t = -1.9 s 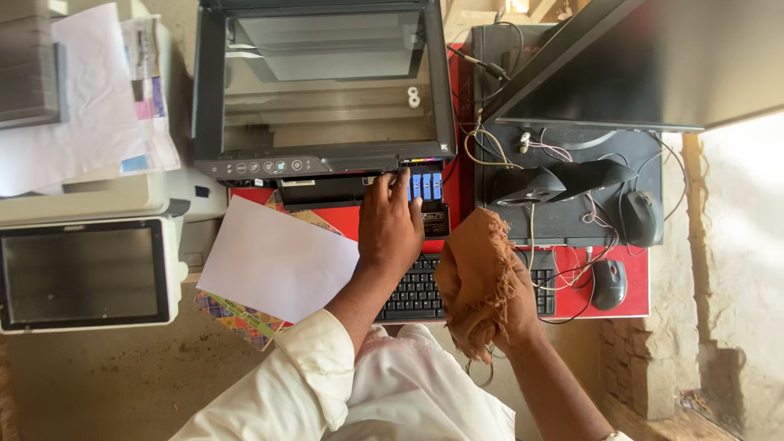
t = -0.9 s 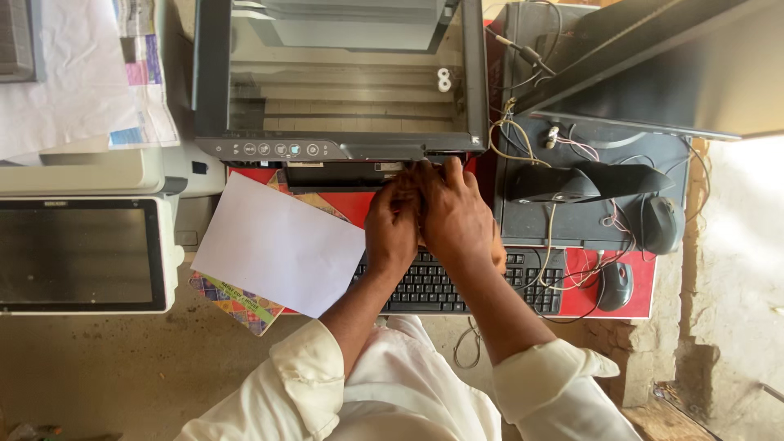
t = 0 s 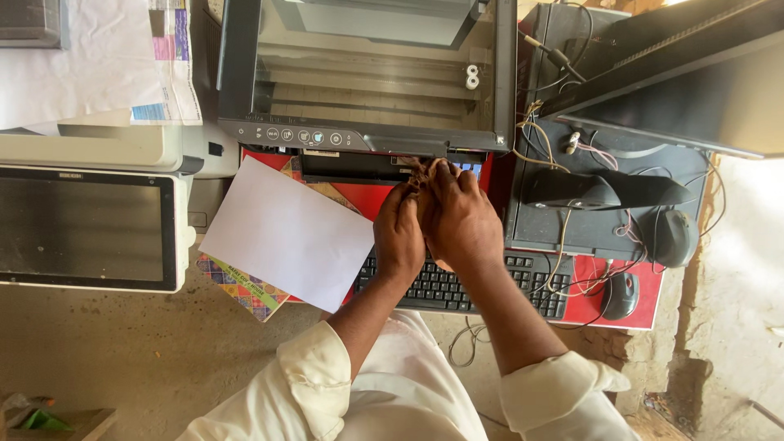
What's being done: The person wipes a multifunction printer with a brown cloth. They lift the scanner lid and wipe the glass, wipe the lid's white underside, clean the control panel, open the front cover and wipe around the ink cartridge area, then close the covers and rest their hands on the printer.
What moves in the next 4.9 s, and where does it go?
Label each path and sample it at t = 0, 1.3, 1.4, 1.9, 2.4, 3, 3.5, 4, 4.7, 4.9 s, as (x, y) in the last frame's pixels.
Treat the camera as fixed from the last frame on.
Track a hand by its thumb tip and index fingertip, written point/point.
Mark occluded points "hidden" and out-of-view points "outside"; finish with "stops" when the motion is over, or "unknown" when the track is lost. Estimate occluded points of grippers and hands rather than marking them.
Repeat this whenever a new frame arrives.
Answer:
brown cloth: (429, 206) (459, 238) (459, 240) (467, 258) (463, 253) (462, 246) (484, 258) (491, 233) (453, 252) (452, 251)
left hand: (407, 195)/(415, 180) (445, 182)/(453, 161) (446, 187)/(454, 165) (448, 232)/(453, 211) (440, 251)/(446, 231) (446, 253)/(446, 233) (444, 220)/(441, 213) (459, 210)/(468, 195) (445, 251)/(438, 242) (440, 254)/(440, 244)
right hand: (427, 192)/(433, 169) (481, 198)/(482, 180) (484, 197)/(486, 177) (478, 188)/(477, 171) (456, 217)/(441, 202) (465, 208)/(456, 185) (495, 212)/(496, 205) (520, 210)/(524, 196) (444, 216)/(445, 202) (436, 211)/(438, 199)

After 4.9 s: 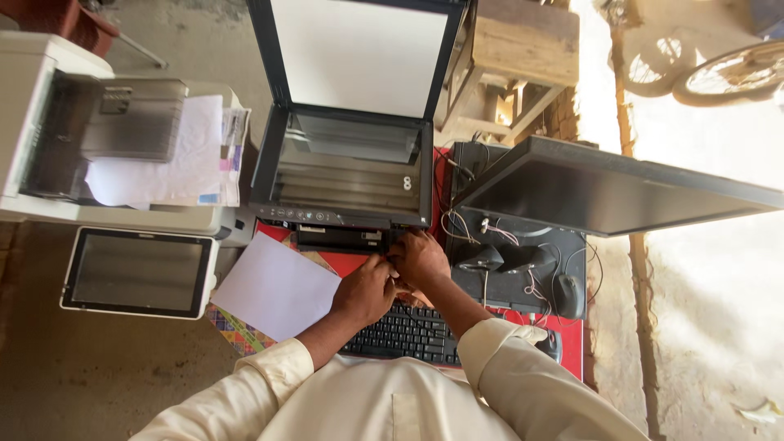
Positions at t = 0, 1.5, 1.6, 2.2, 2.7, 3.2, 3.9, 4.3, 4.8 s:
brown cloth: (407, 289) (403, 287) (404, 292) (404, 291) (406, 285) (413, 298) (400, 310) (338, 295) (317, 303)
left hand: (390, 282)/(391, 276) (396, 286)/(390, 265) (393, 285)/(389, 265) (390, 282)/(391, 263) (399, 282)/(397, 255) (384, 280)/(394, 259) (376, 277)/(383, 253) (320, 304)/(317, 281) (308, 237)/(300, 199)
right hand: (394, 258)/(395, 250) (398, 266)/(397, 257) (396, 259)/(401, 253) (397, 263)/(396, 251) (402, 263)/(404, 251) (424, 286)/(430, 280) (390, 281)/(397, 273) (359, 303)/(364, 276) (325, 240)/(347, 202)

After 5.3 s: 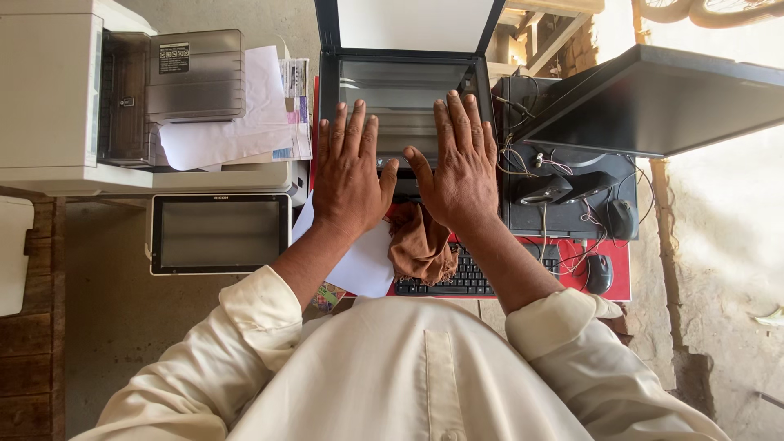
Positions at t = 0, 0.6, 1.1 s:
left hand: (396, 160)/(368, 114) (389, 164)/(353, 121) (386, 165)/(350, 122)

